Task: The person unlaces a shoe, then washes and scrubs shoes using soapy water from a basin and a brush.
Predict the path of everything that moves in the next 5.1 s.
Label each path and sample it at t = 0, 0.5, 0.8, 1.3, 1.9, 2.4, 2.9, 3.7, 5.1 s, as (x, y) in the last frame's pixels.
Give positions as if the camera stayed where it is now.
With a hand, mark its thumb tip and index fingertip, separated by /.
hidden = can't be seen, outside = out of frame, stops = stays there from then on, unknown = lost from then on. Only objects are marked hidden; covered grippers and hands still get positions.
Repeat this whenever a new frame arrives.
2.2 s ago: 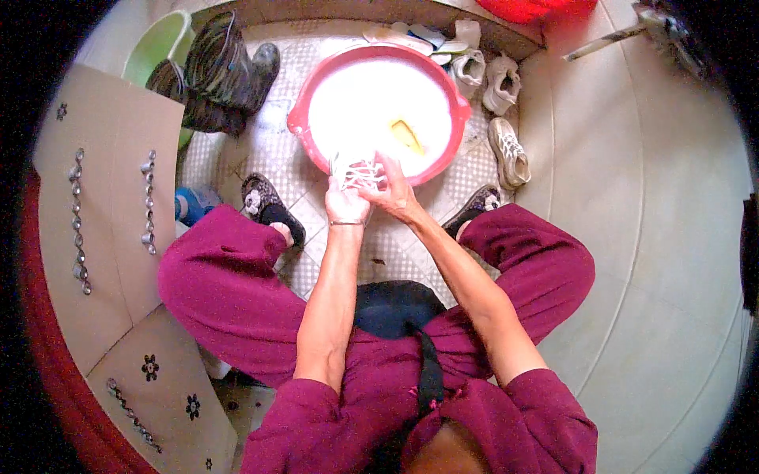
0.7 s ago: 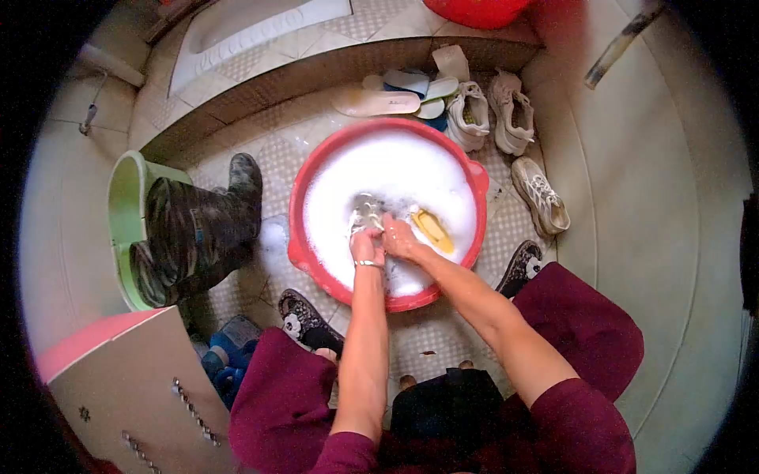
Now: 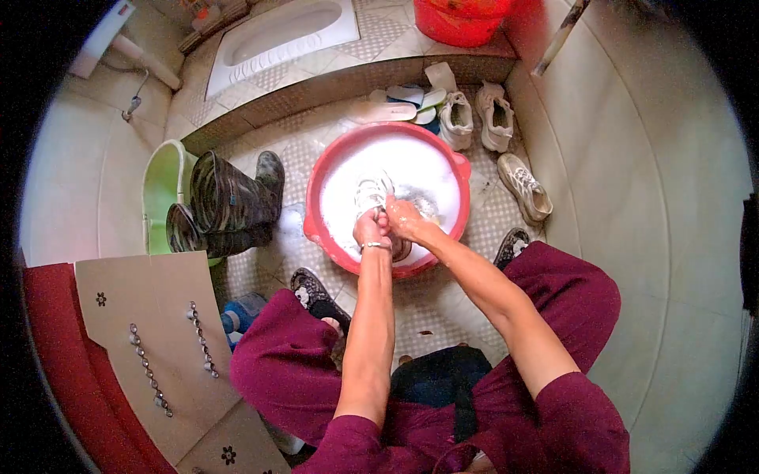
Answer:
white lace-up sneaker: (375, 204) (376, 214) (382, 221) (369, 201) (380, 201) (379, 211) (378, 212) (380, 207) (384, 207)
left hand: (372, 210)/(374, 209) (370, 215)/(375, 217) (373, 216)/(372, 223) (371, 203)/(373, 209) (362, 203)/(357, 205) (372, 203)/(380, 202) (365, 197)/(379, 195) (368, 199)/(375, 196) (380, 208)/(366, 205)
right hand: (385, 221)/(392, 203) (395, 221)/(391, 206) (392, 226)/(393, 227) (379, 228)/(378, 228) (370, 205)/(367, 197) (373, 216)/(370, 203) (385, 236)/(378, 221) (385, 221)/(377, 210) (386, 224)/(379, 210)

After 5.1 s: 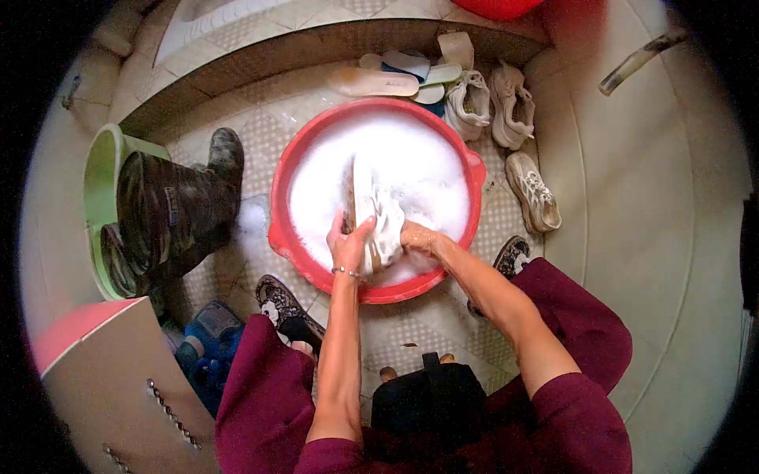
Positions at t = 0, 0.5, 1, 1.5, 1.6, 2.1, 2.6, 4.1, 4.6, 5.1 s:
white lace-up sneaker: (375, 216) (346, 177) (354, 196) (363, 212) (361, 210) (354, 217) (351, 204) (372, 245) (352, 248) (366, 213)
left hand: (370, 218)/(350, 208) (367, 216)/(323, 192) (368, 212)/(355, 207) (362, 216)/(354, 200) (363, 220)/(350, 199) (349, 224)/(340, 210) (351, 211)/(334, 204) (356, 275)/(377, 238) (334, 267)/(350, 232) (375, 223)/(340, 204)
right hand: (379, 242)/(368, 217) (364, 210)/(359, 199) (368, 214)/(366, 205) (360, 213)/(348, 201) (355, 205)/(343, 193) (372, 250)/(363, 241) (370, 235)/(363, 232) (365, 248)/(354, 239) (381, 292)/(368, 286) (394, 224)/(386, 226)

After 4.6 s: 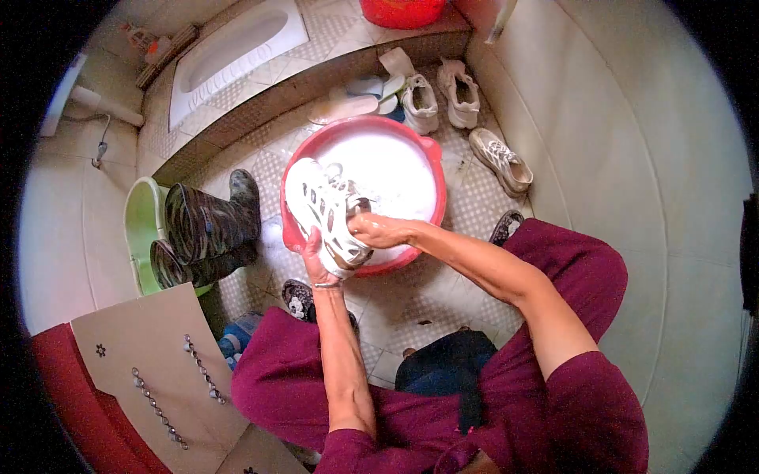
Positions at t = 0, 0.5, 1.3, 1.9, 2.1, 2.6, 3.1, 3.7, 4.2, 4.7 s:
white lace-up sneaker: (327, 216) (353, 208) (346, 182) (363, 173) (373, 180) (367, 200) (358, 220) (387, 195) (502, 152) (469, 169)
left hand: (314, 227)/(326, 207) (357, 209)/(331, 203) (365, 209)/(333, 186) (384, 221)/(358, 189) (392, 227)/(370, 194) (370, 220)/(348, 199) (336, 233)/(359, 214) (370, 213)/(390, 200) (433, 192)/(433, 186) (423, 192)/(420, 185)
right hand: (356, 246)/(347, 245) (376, 209)/(372, 213) (368, 196)/(360, 203) (409, 170)/(398, 168) (388, 180)/(400, 156) (393, 159)/(390, 156) (371, 229)/(379, 187) (418, 218)/(415, 204) (519, 147)/(512, 147) (490, 181)/(494, 175)

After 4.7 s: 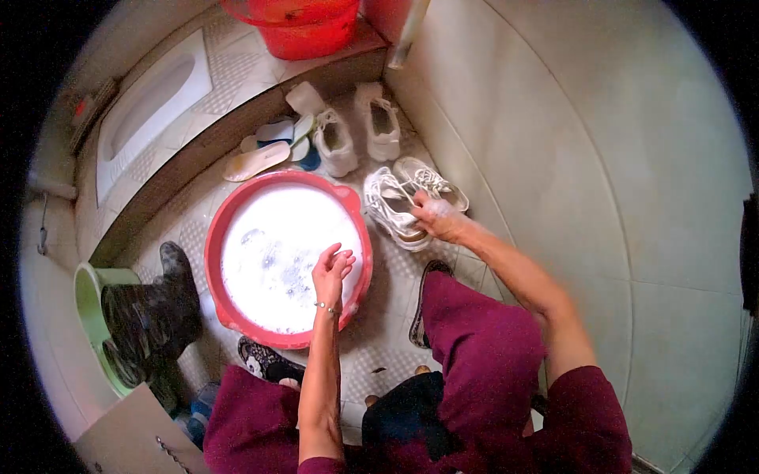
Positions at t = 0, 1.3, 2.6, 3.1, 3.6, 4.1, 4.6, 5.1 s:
white lace-up sneaker: (432, 181) (369, 200) (298, 256) (282, 281) (297, 262) (291, 277) (289, 297) (273, 287)
left hand: (343, 256)/(340, 245) (333, 308)/(331, 289) (313, 276)/(305, 279) (273, 295)/(286, 283) (300, 280)/(287, 290) (280, 295)/(292, 286) (276, 312)/(276, 307) (266, 321)/(248, 311)
right hand: (418, 225)/(420, 218) (388, 222)/(387, 214) (318, 262)/(319, 271) (287, 303)/(283, 293) (309, 273)/(306, 275) (292, 275)/(292, 279) (309, 252)/(309, 235) (297, 262)/(305, 238)

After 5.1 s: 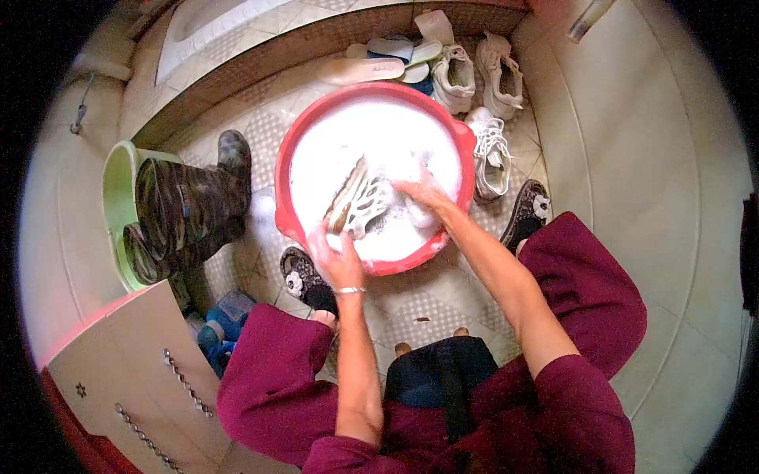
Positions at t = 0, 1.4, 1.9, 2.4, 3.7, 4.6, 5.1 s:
white lace-up sneaker: (358, 201) (358, 194) (352, 196) (364, 201) (373, 191) (377, 192) (358, 192)
yellow scrub brush: hidden (391, 189) (367, 187) (369, 181) (369, 164) (387, 144) (378, 171)
left hand: (344, 236)/(325, 220) (349, 174)/(370, 173) (344, 179)/(357, 169) (360, 186)/(380, 170) (359, 182)/(378, 173) (393, 188)/(391, 182) (384, 189)/(384, 185)
right hand: (394, 182)/(405, 161) (397, 209)/(389, 177) (365, 192)/(365, 171) (371, 185)/(377, 177) (370, 174)/(372, 149) (383, 151)/(387, 130) (377, 185)/(379, 153)

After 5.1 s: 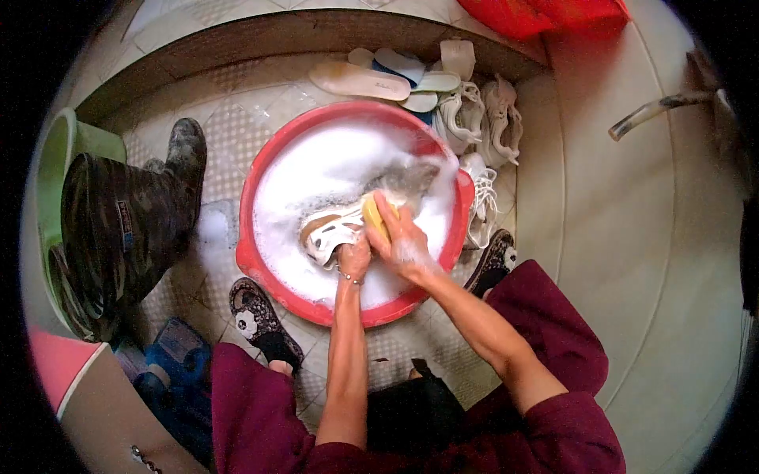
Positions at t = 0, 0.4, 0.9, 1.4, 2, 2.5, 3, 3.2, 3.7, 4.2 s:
white lace-up sneaker: (337, 229) (341, 235) (349, 248) (360, 247) (379, 303) (376, 314) (361, 321) (356, 319) stops
yellow scrub brush: (376, 216) (376, 200) (381, 218) (365, 213) (410, 287) (390, 288) (361, 296) (383, 312) (395, 325) (386, 320)
left hand: (369, 231)/(367, 224) (366, 236)/(364, 229) (367, 239)/(364, 229) (366, 241)/(360, 230) (378, 290)/(372, 286) (382, 308)/(375, 296) (365, 320)/(353, 305) (358, 316)/(347, 298) (358, 322)/(351, 306) (363, 324)/(357, 308)
right hand: (372, 232)/(380, 195) (371, 212)/(377, 187) (382, 237)/(372, 217) (365, 223)/(356, 201) (416, 302)/(408, 265) (386, 303)/(380, 266) (367, 313)/(356, 290) (388, 320)/(370, 301) (402, 346)/(385, 318) (387, 338)/(370, 309)

